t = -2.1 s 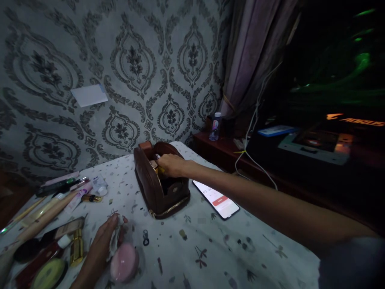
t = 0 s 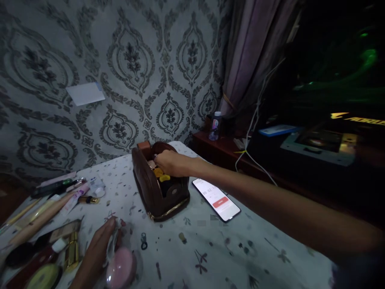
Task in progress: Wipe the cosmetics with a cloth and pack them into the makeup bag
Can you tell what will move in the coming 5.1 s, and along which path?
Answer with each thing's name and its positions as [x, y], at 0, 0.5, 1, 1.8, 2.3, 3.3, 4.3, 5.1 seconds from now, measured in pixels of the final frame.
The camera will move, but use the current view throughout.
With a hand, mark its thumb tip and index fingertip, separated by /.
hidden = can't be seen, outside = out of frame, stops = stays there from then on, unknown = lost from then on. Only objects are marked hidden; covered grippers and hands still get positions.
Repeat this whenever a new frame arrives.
round pink jar: [120, 268] [120, 268] [120, 268] [120, 268] [120, 268] [120, 268] [120, 246] [117, 246]
right hand: [163, 170]/[161, 172] [178, 182]/[162, 196] [176, 164]/[157, 170] [175, 174]/[163, 180] [150, 164]/[144, 162] [124, 245]/[121, 240] [122, 260]/[113, 239] [125, 259]/[116, 240]

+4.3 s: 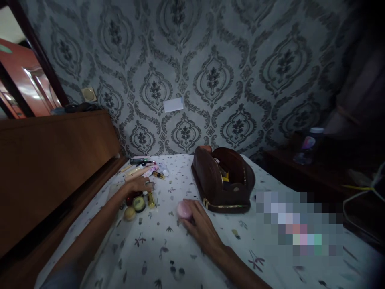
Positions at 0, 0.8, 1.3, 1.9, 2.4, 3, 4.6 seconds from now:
white cloth: hidden hidden hidden [170, 206] [162, 201] [166, 207] hidden
beige foundation bottle with black cap: hidden hidden hidden [178, 219] [175, 216] [178, 208] [176, 217]
right hand: [185, 218]/[180, 202] [186, 219]/[183, 203] [194, 205]/[185, 200] [177, 223]/[174, 212] [177, 219]/[174, 209] [182, 211]/[180, 208] [172, 222]/[167, 224]

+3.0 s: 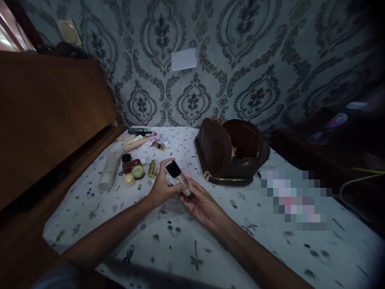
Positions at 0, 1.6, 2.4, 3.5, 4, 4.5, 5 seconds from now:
white cloth: [169, 177] hidden [167, 172] [172, 176] [184, 184] [177, 182] [193, 181]
beige foundation bottle with black cap: [179, 177] [176, 186] [174, 191] [183, 185] [200, 173] [199, 172] [202, 175]
right hand: [186, 181]/[183, 178] [175, 191]/[169, 192] [174, 196]/[166, 192] [183, 188]/[177, 184] [199, 176]/[195, 172] [208, 170]/[203, 165] [199, 174]/[197, 174]

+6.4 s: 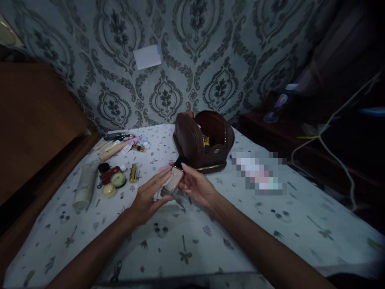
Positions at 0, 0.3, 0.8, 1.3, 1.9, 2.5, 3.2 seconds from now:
white cloth: [161, 193] [163, 191] [161, 188] [161, 188] [161, 193] [154, 182] [158, 199]
beige foundation bottle with black cap: [175, 177] [175, 174] [177, 176] [173, 177] [174, 180] [171, 174] [166, 180]
left hand: [173, 197]/[174, 173] [172, 196]/[174, 171] [168, 191]/[175, 175] [170, 197]/[172, 171] [164, 185]/[169, 180] [158, 177]/[160, 163] [148, 167]/[148, 180]
right hand: [179, 164]/[172, 166] [179, 166]/[178, 170] [178, 166]/[178, 169] [176, 169]/[176, 171] [174, 170]/[166, 170] [170, 177]/[168, 169] [165, 183]/[166, 172]

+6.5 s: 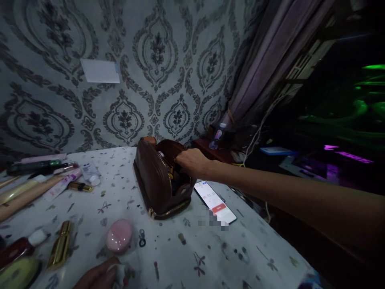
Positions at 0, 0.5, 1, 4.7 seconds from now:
dark red bottle with white cap: [15, 252] [15, 252] [15, 252] [105, 240]
right hand: [181, 169]/[180, 165] [183, 167]/[180, 162] [162, 190]/[161, 192] outside/[105, 248]

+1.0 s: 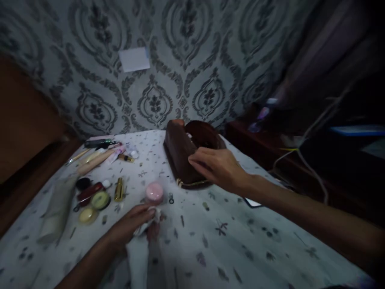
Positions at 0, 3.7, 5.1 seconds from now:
white cloth: [140, 245] hidden [146, 206]
dark red bottle with white cap: [91, 193] [149, 203] [153, 210]
right hand: [188, 162]/[188, 165] [144, 222]/[145, 197] [156, 208]/[149, 196]

